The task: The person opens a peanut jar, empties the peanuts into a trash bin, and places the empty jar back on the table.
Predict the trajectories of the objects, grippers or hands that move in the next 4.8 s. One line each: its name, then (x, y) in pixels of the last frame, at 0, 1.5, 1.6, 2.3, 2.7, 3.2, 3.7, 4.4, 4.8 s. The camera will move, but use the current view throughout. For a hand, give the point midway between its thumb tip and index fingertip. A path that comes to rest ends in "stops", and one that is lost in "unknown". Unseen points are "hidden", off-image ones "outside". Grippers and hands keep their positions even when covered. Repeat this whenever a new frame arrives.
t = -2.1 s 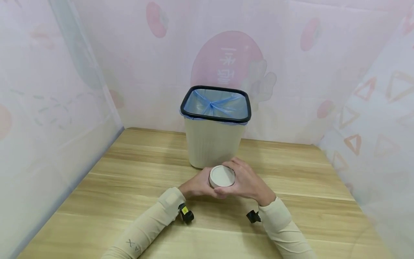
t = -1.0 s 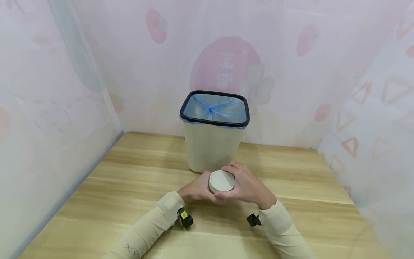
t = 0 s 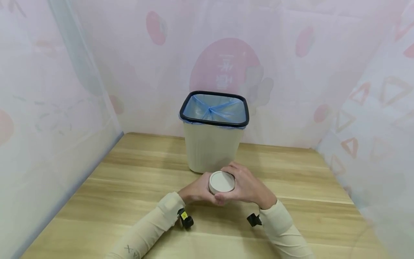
right hand: (212, 185) (212, 184) (213, 184) (215, 179) stops

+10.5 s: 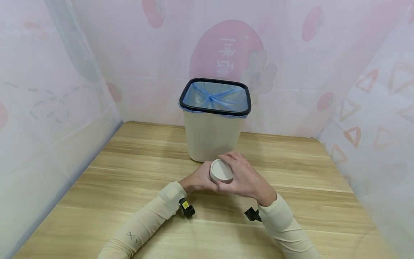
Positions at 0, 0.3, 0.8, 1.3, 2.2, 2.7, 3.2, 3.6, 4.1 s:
white round jar lid: (222, 170) (222, 170) (222, 170) (223, 169) (225, 168) (227, 168) (230, 168) (233, 167) (237, 167)
right hand: (212, 170) (212, 171) (212, 171) (213, 169) (215, 168) (216, 168) (219, 168) (223, 167) (226, 167)

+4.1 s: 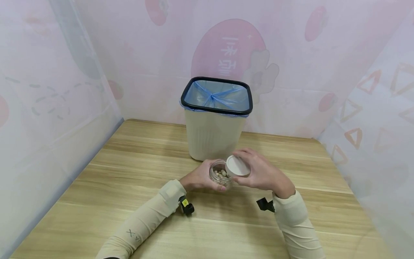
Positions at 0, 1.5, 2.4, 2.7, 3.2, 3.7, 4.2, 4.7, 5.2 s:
right hand: (227, 166) (237, 163) (234, 169) (233, 171) (233, 173) (233, 174) (233, 173) (232, 173) (232, 169)

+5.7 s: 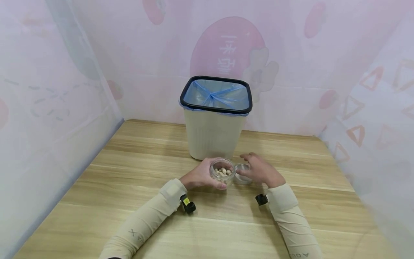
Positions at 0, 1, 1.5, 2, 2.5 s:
clear peanut jar: (223, 172) (213, 165) (205, 159) (196, 152) (184, 142)
left hand: (224, 176) (216, 169) (207, 162) (199, 156) (188, 148)
right hand: (233, 163) (238, 153) (241, 146) (245, 138) (247, 125)

